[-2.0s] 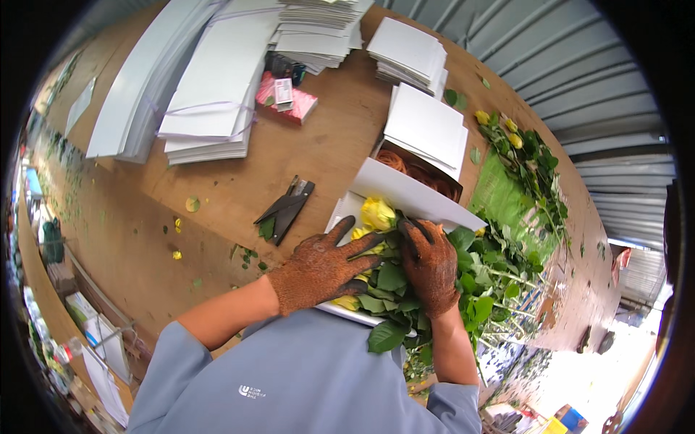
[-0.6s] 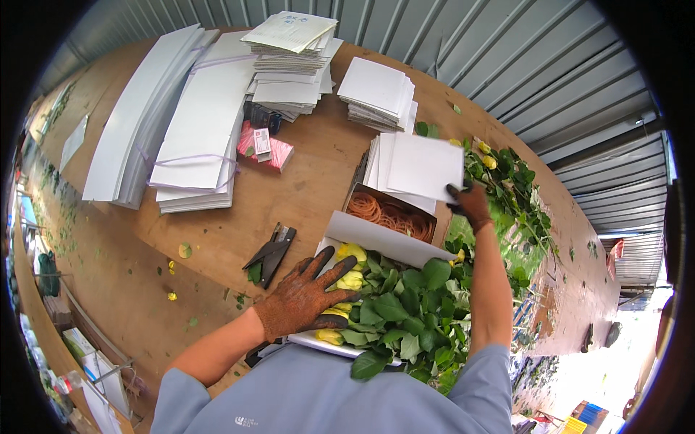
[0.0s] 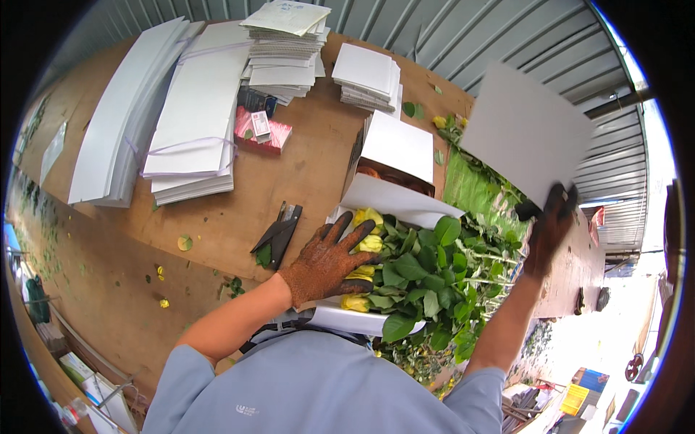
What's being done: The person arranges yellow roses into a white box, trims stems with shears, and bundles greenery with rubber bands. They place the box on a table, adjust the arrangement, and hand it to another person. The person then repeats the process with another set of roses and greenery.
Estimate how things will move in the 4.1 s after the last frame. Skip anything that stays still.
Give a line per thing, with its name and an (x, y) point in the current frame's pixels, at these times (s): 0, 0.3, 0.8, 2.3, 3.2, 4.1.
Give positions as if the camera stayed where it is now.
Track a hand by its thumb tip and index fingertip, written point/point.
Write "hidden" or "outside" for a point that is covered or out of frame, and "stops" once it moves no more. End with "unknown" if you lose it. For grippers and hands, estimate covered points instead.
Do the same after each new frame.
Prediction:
bunch of yellow roses: (418, 271) (445, 275) (445, 275) (445, 275) (446, 309) (451, 286)
white square divider card: (527, 136) (386, 254) (369, 254) (362, 264) hidden hidden
white corrugated wrapper: (375, 233) (375, 233) (375, 233) (358, 316) (394, 279) (371, 263)
left hand: (361, 287)/(373, 256) (350, 273)/(367, 243) (338, 256)/(339, 215) (366, 298)/(379, 284) (336, 280)/(319, 241) (280, 261)/(284, 221)
right hand: (554, 188)/(553, 175) (420, 304)/(410, 286) (403, 308)/(391, 291) (376, 276)/(375, 232) (401, 228)/(388, 227) (382, 257)/(389, 234)

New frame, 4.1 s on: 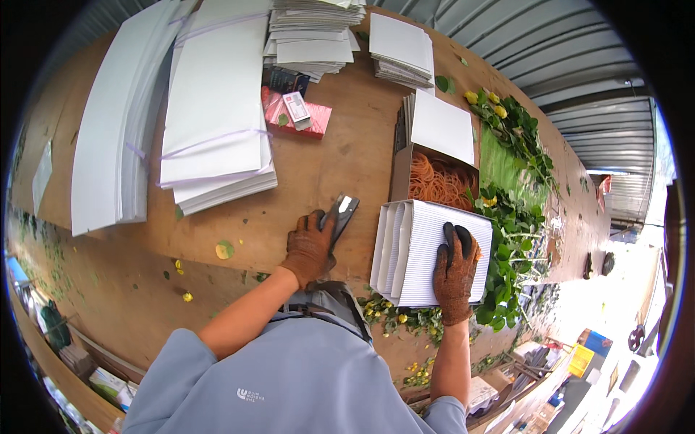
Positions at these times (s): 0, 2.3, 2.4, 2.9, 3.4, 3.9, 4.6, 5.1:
black plier stapler: (335, 222) (351, 289) (349, 288) (365, 201) (348, 217) (511, 256) (509, 245) (508, 243)
left hand: (330, 253)/(331, 211) (388, 196)/(397, 192) (386, 197)/(396, 193) (341, 158)/(359, 150) (335, 171)/(352, 150) (425, 290)/(461, 255) (431, 296)/(464, 254) (437, 293)/(466, 251)
right hand: (443, 248)/(450, 226) (348, 288)/(343, 266) (345, 285)/(339, 265) (376, 200)/(365, 177) (331, 207)/(333, 194) (494, 273)/(501, 254) (499, 260)/(499, 251) (502, 255)/(504, 249)

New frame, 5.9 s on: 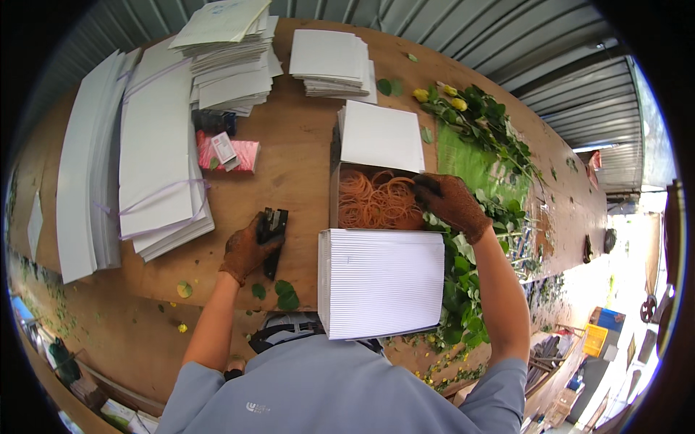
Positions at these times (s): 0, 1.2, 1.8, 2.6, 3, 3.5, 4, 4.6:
bunch of yellow roses: (462, 288) (493, 292) (439, 269) (431, 263) (459, 262) (446, 256) (463, 262) (471, 257)
left hand: (277, 243)/(261, 215) (482, 347)/(513, 322) (499, 269)/(510, 227) (500, 273)/(487, 239) (506, 282)/(509, 234) (503, 274)/(502, 237) (503, 274)/(504, 245) (493, 263)/(517, 232)
right hand: (415, 190)/(414, 186) (509, 307)/(503, 301) (483, 294)/(471, 286) (492, 266)/(478, 255) (502, 258)/(494, 244) (495, 265)/(492, 249) (516, 279)/(515, 271) (509, 259)/(496, 261)

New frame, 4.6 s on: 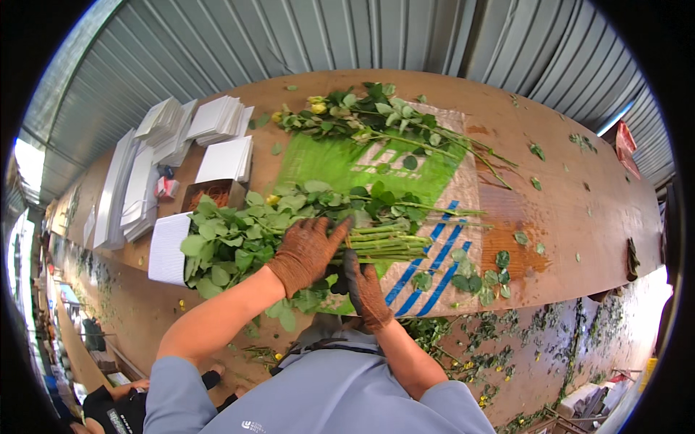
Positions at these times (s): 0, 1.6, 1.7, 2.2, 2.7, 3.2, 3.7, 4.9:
bunch of yellow roses: (261, 244) (261, 239) (263, 239) (256, 246) (262, 242) (261, 257) (388, 275) (328, 262)
white corrugated wrapper: (172, 248) (172, 248) (172, 248) (172, 248) (172, 248) (167, 248) (245, 253) (209, 245)
black plier stapler: hidden hidden hidden hidden (163, 232) (163, 232) (163, 232) (163, 218)
orange rubber band: (350, 243) (346, 228) (346, 228) (353, 243) (382, 247) (412, 251) hidden hidden
left hand: (317, 260)/(345, 215) (335, 252)/(330, 212) (336, 250)/(330, 211) (340, 249)/(336, 223) (328, 268)/(320, 216) (155, 249)/(157, 246) (214, 267)/(217, 246) (177, 241)/(178, 211)
right hand: (345, 256)/(345, 264) (419, 258)/(414, 256) (432, 245)/(428, 250) (306, 298)/(318, 285) (377, 252)/(368, 245) (396, 254)/(394, 241) (509, 277)/(498, 260) (259, 264)/(255, 208)

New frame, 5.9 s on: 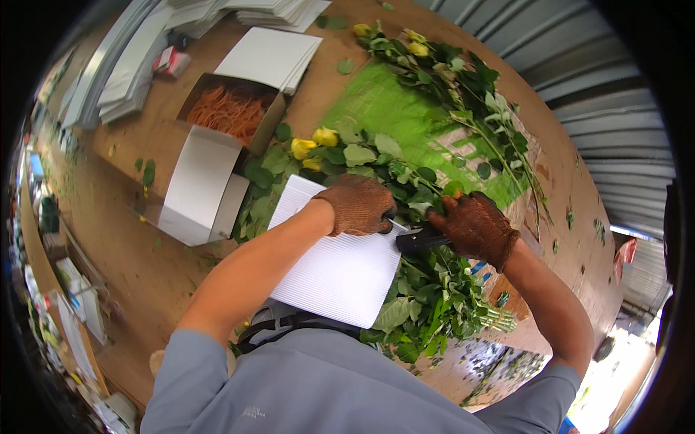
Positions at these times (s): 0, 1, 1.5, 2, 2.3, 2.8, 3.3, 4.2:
bunch of yellow roses: (413, 293) (413, 293) (413, 293) (412, 294) (413, 273) (450, 301) (75, 279) (112, 311)
white corrugated wrapper: (337, 255) (311, 266) (307, 261) (322, 258) (327, 241) (278, 396) (124, 238) (126, 296)
black plier stapler: (426, 238) (398, 342) (382, 330) (403, 346) (436, 359) (523, 384) (344, 209) (332, 230)
left hand: (383, 227)/(376, 219) (357, 301)/(371, 295) (361, 298)/(370, 295) (386, 314)/(422, 278) (389, 288)/(415, 262) (312, 285)/(363, 214) (79, 294)/(74, 259) (112, 311)/(109, 284)
right hand: (451, 230)/(442, 218) (383, 359)/(389, 353) (368, 333)/(375, 339) (406, 348)/(404, 329) (420, 314)/(414, 296) (510, 373)/(518, 360) (342, 221)/(370, 193) (328, 199)/(344, 172)

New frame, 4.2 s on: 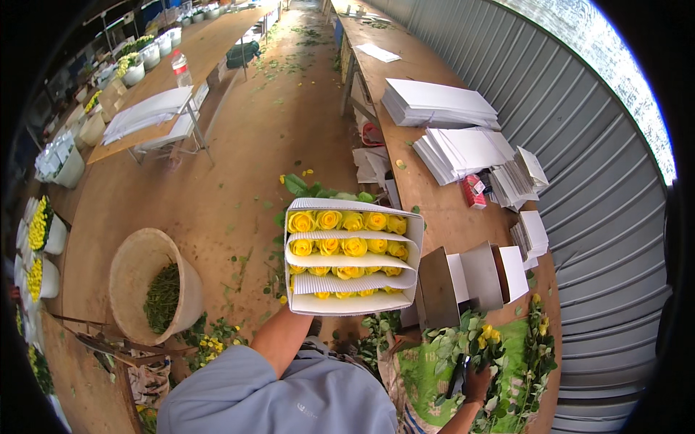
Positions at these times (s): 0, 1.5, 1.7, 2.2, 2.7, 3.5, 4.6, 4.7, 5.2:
bunch of yellow roses: (345, 250) (328, 304) (323, 304) (300, 305) (282, 332) (88, 322) hidden hidden (83, 400)
white corrugated wrapper: (352, 257) (334, 312) (331, 311) (310, 312) (287, 331) (190, 358) (72, 404) (71, 404) (115, 401)
left hand: (328, 241)/(349, 227) (300, 286)/(320, 275) (294, 285)/(315, 274) (276, 288)/(297, 276) (264, 317)/(276, 295) (134, 399)/(127, 379) unknown
right hand: (470, 360)/(482, 356) (367, 302)/(376, 280) (361, 299)/(369, 280) (339, 291)/(335, 267) (350, 292)/(335, 277) (219, 309)/(207, 310) (55, 368)/(63, 368) (55, 369)/(62, 369) (89, 378)/(91, 370)

